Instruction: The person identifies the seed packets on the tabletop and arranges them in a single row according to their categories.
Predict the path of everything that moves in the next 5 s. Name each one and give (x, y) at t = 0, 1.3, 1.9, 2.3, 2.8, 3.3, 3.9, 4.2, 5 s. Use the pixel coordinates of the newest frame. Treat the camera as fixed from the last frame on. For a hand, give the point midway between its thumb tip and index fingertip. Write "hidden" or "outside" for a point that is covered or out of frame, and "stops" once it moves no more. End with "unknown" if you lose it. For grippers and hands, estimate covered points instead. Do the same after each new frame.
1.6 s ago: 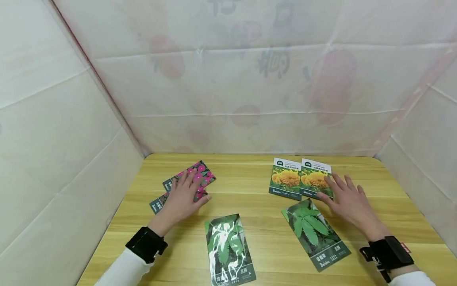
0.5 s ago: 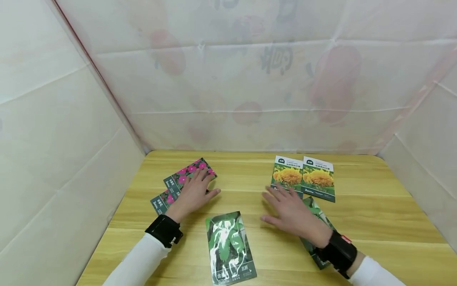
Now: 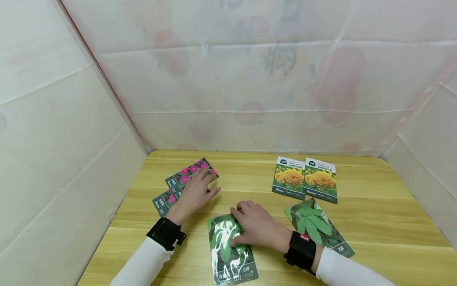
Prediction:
green leaf seed packet: (232, 248) (240, 211) (230, 214) (221, 219) (217, 220) (213, 221) (212, 224) (214, 225) (216, 225)
left hand: (213, 183) (219, 189) (212, 200) (205, 206) (201, 209) (197, 209) (195, 212) (200, 212) (219, 231)
right hand: (227, 229) (247, 187) (252, 185) (257, 185) (261, 188) (266, 190) (267, 194) (271, 195) (272, 196)

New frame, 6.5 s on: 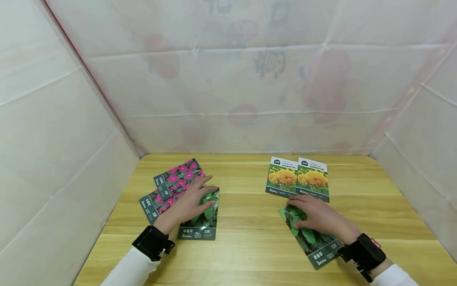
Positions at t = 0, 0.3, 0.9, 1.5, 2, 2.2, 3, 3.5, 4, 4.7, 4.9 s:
green leaf seed packet: (312, 234) (311, 233) (307, 230) (283, 207) (270, 203) (269, 204) (252, 195) (245, 202) (236, 210) stops
left hand: (212, 198) (216, 198) (221, 194) (240, 197) (253, 200) (252, 201) (232, 191) (222, 183) (208, 180) stops
right hand: (289, 216) (287, 217) (285, 202) (274, 180) (263, 176) (261, 175) (266, 187) (258, 197) (250, 204) (249, 206) (250, 208)

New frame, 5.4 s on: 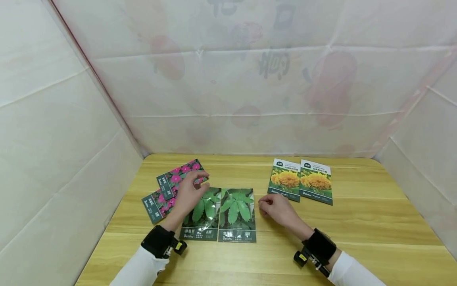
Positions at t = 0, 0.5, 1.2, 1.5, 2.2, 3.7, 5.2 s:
pink flower seed packet: (182, 179) (182, 179) (182, 178) (183, 178) (183, 177) (194, 163) (248, 189)
left hand: (205, 180) (179, 168) (174, 172) (175, 175) (174, 173) (176, 155) (231, 191)
right hand: (257, 206) (265, 198) (264, 202) (264, 203) (264, 203) (264, 199) (264, 186)

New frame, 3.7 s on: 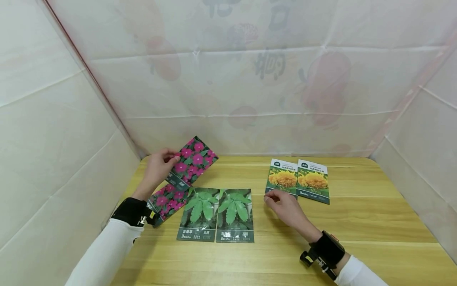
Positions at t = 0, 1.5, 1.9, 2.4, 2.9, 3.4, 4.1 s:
pink flower seed packet: (191, 164) (246, 189) (254, 194) (268, 207) (271, 213) stops
left hand: (174, 156) (229, 191) (234, 193) (220, 185) (218, 188) (216, 189) (211, 189)
right hand: (262, 199) (262, 186) (268, 190) (282, 201) (285, 207) (284, 208) (288, 194)

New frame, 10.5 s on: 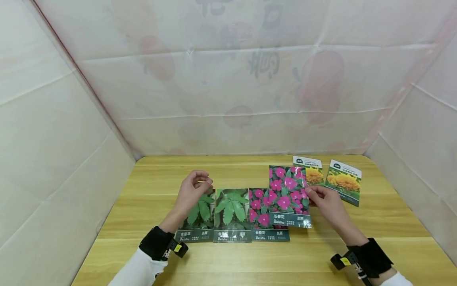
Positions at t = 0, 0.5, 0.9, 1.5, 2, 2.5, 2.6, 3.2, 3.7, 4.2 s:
pink flower seed packet: (289, 196) (301, 203) (304, 205) (305, 213) stops
left hand: (205, 180) (200, 180) (199, 180) (200, 182) (199, 180) (198, 181) (198, 182) stops
right hand: (304, 191) (317, 198) (319, 200) (320, 207) (325, 204) (331, 182) (328, 180) (315, 180) (310, 184) (313, 178)

